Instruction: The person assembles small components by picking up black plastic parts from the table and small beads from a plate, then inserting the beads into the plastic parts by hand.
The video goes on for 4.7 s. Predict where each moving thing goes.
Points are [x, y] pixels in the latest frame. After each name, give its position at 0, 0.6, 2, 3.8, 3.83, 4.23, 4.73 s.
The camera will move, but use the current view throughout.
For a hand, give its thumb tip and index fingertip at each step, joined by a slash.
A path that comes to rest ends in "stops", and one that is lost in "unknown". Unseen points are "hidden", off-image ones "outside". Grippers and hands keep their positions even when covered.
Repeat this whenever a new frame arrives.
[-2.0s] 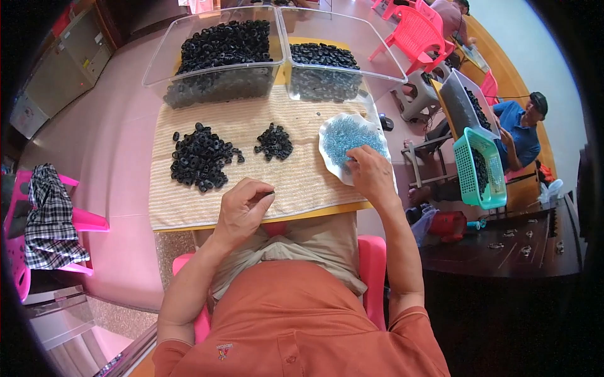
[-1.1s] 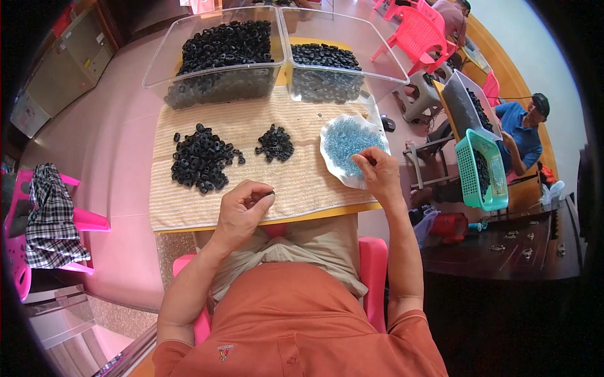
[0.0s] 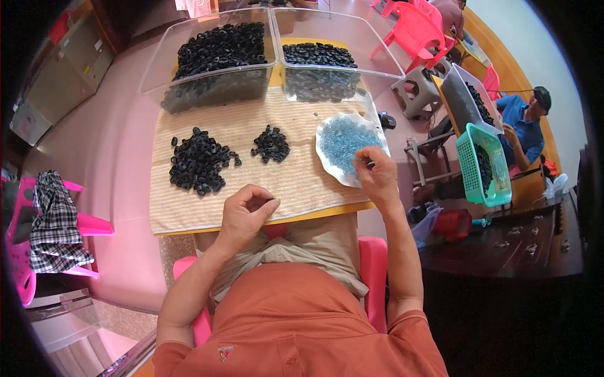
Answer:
black oval plastic shell: [275, 199] hidden hidden [317, 181] [317, 181] [313, 186] [304, 195]
small translucent blue bead: [356, 159] [355, 160] [354, 164] [324, 185] [322, 184] [317, 187] hidden
left hand: [276, 202]/[272, 198] [347, 166]/[346, 157] [349, 154]/[346, 155] [313, 181]/[312, 175] [312, 181]/[311, 175] [307, 188]/[307, 181] [300, 197]/[298, 191]
right hand: [357, 160]/[358, 156] [358, 160]/[362, 156] [357, 162]/[361, 156] [329, 184]/[332, 178] [328, 186]/[331, 180] [320, 191]/[324, 186] [311, 201]/[310, 187]

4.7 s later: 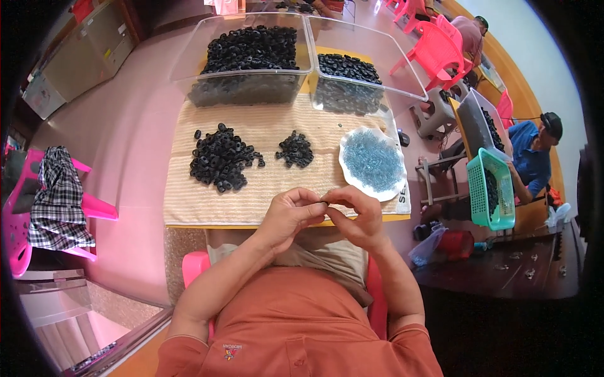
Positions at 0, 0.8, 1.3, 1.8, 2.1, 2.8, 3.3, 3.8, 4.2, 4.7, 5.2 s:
black oval plastic shell: [324, 203] [307, 194] [306, 193] [303, 190] [299, 187] [299, 189] [300, 190] [299, 192] stops
small black plastic insert: hidden hidden hidden [298, 162] [302, 163] [303, 186] [305, 187] [303, 189] [303, 191] [302, 191] hidden
left hand: [320, 204]/[318, 198] [307, 200]/[307, 188] [306, 199]/[304, 190] [304, 196]/[303, 187] [300, 192]/[299, 184] [301, 195]/[300, 186] [301, 194]/[300, 186] [301, 198]/[301, 189] [301, 200]/[301, 191] [299, 198]/[297, 191] [301, 199]/[296, 193]
right hand: [330, 209]/[330, 195] [306, 169]/[306, 161] [307, 168]/[307, 162] [309, 170]/[306, 165] [311, 174]/[305, 163] [306, 191]/[304, 184] [310, 190]/[307, 183] [306, 194]/[305, 187] [305, 194]/[303, 191] [304, 194]/[303, 191] [310, 191]/[305, 190]

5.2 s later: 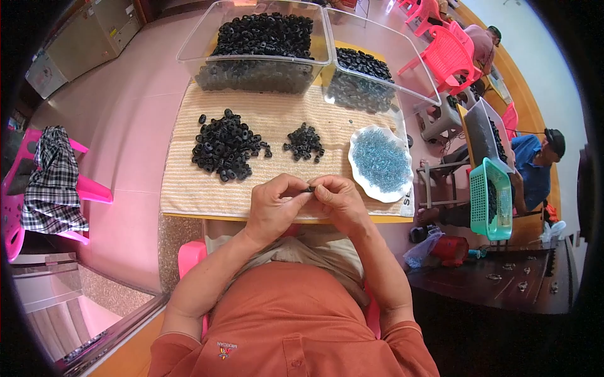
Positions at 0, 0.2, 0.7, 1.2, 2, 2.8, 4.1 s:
black oval plastic shell: [309, 189] [308, 190] [302, 189] [304, 184] [308, 174] hidden hidden
left hand: [308, 194]/[303, 187] [306, 194]/[302, 187] [304, 193]/[304, 182] [306, 199]/[308, 191] [311, 178]/[308, 167] [340, 103]/[339, 92] [245, 176]/[247, 169]
right hand: [318, 187]/[312, 185] [319, 188]/[311, 186] [314, 186]/[308, 185] [314, 188]/[311, 179] [321, 178]/[313, 174] [305, 186]/[306, 175] [300, 193]/[300, 190]

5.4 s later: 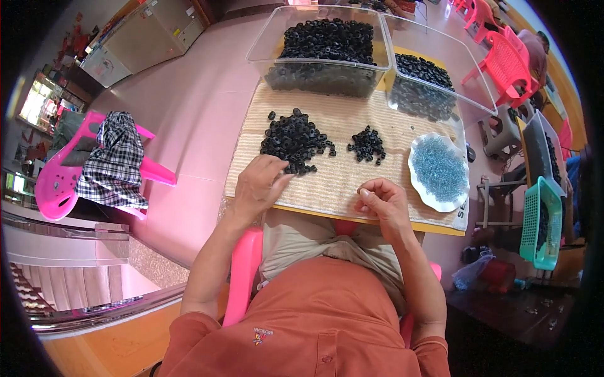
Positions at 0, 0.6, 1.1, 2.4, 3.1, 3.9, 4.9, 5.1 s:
black oval plastic shell: hidden [291, 172] [289, 169] [348, 195] [352, 203] [353, 206] [363, 200] [366, 200]
left hand: [288, 177]/[284, 165] [293, 179]/[290, 167] [293, 175]/[290, 165] [349, 201]/[349, 193] [353, 208]/[353, 200] [354, 212]/[354, 204] [363, 206]/[364, 199] [367, 207]/[368, 199]
right hand: [362, 191]/[362, 190] [362, 191]/[361, 190] [363, 191]/[362, 191] [430, 190]/[430, 187] [431, 189]/[432, 187] [432, 183]/[433, 176] [440, 177]/[442, 174] [438, 178]/[438, 176]

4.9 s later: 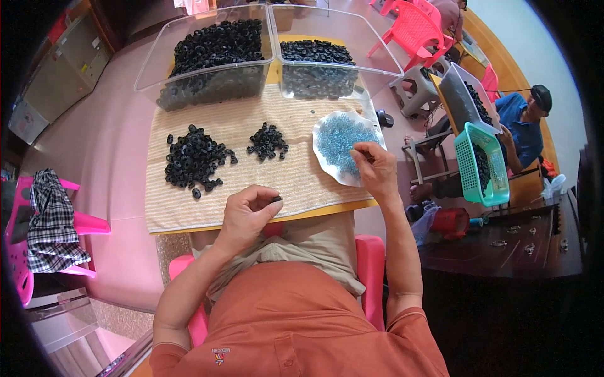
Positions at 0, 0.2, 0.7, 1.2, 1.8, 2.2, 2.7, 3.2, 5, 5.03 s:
black oval plastic shell: [277, 199] [280, 197] [292, 198] [293, 201] [284, 195] [288, 198] [287, 196] [287, 197] [294, 216] [294, 216]
small translucent blue bead: [352, 151] [351, 154] [312, 183] [297, 196] [297, 194] [291, 197] hidden hidden hidden hidden
left hand: [278, 205]/[278, 197] [283, 204]/[282, 196] [293, 205]/[293, 195] [294, 208]/[293, 194] [285, 198]/[283, 191] [279, 195]/[279, 191] [281, 198]/[278, 193] [281, 198]/[278, 193] [299, 225]/[300, 214] [298, 224]/[299, 212]
right hand: [353, 153]/[355, 149] [351, 155]/[351, 153] [316, 183]/[314, 180] [300, 197]/[297, 191] [300, 194]/[298, 189] [293, 199]/[293, 193] [292, 202]/[293, 199] [291, 206]/[293, 199] [237, 181]/[233, 175] [237, 181]/[232, 175]

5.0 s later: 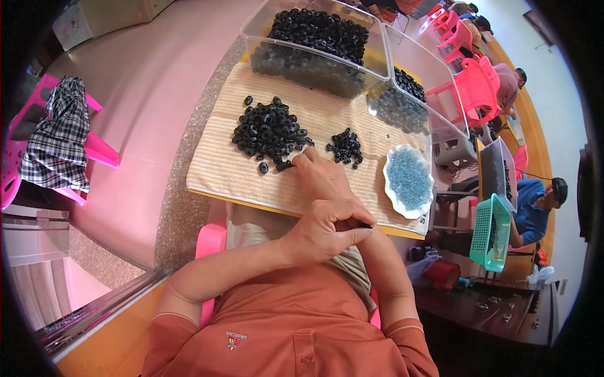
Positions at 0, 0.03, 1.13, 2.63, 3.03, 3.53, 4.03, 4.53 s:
black oval plastic shell: [365, 226] [366, 226] [343, 194] [334, 195] [334, 194] [337, 198] [339, 203] [338, 203]
small black plastic insert: hidden hidden [354, 186] [338, 194] hidden hidden hidden hidden
left hand: [367, 235]/[372, 226] [367, 234]/[372, 224] [345, 201]/[345, 191] [336, 199]/[334, 190] [334, 198]/[335, 189] [336, 203]/[338, 194] [338, 207]/[339, 199] [339, 208]/[341, 198]
right hand: [301, 171]/[297, 163] [301, 171]/[297, 163] [352, 190]/[353, 182] [342, 198]/[338, 193] [346, 195]/[339, 192] [350, 196]/[343, 196] stops

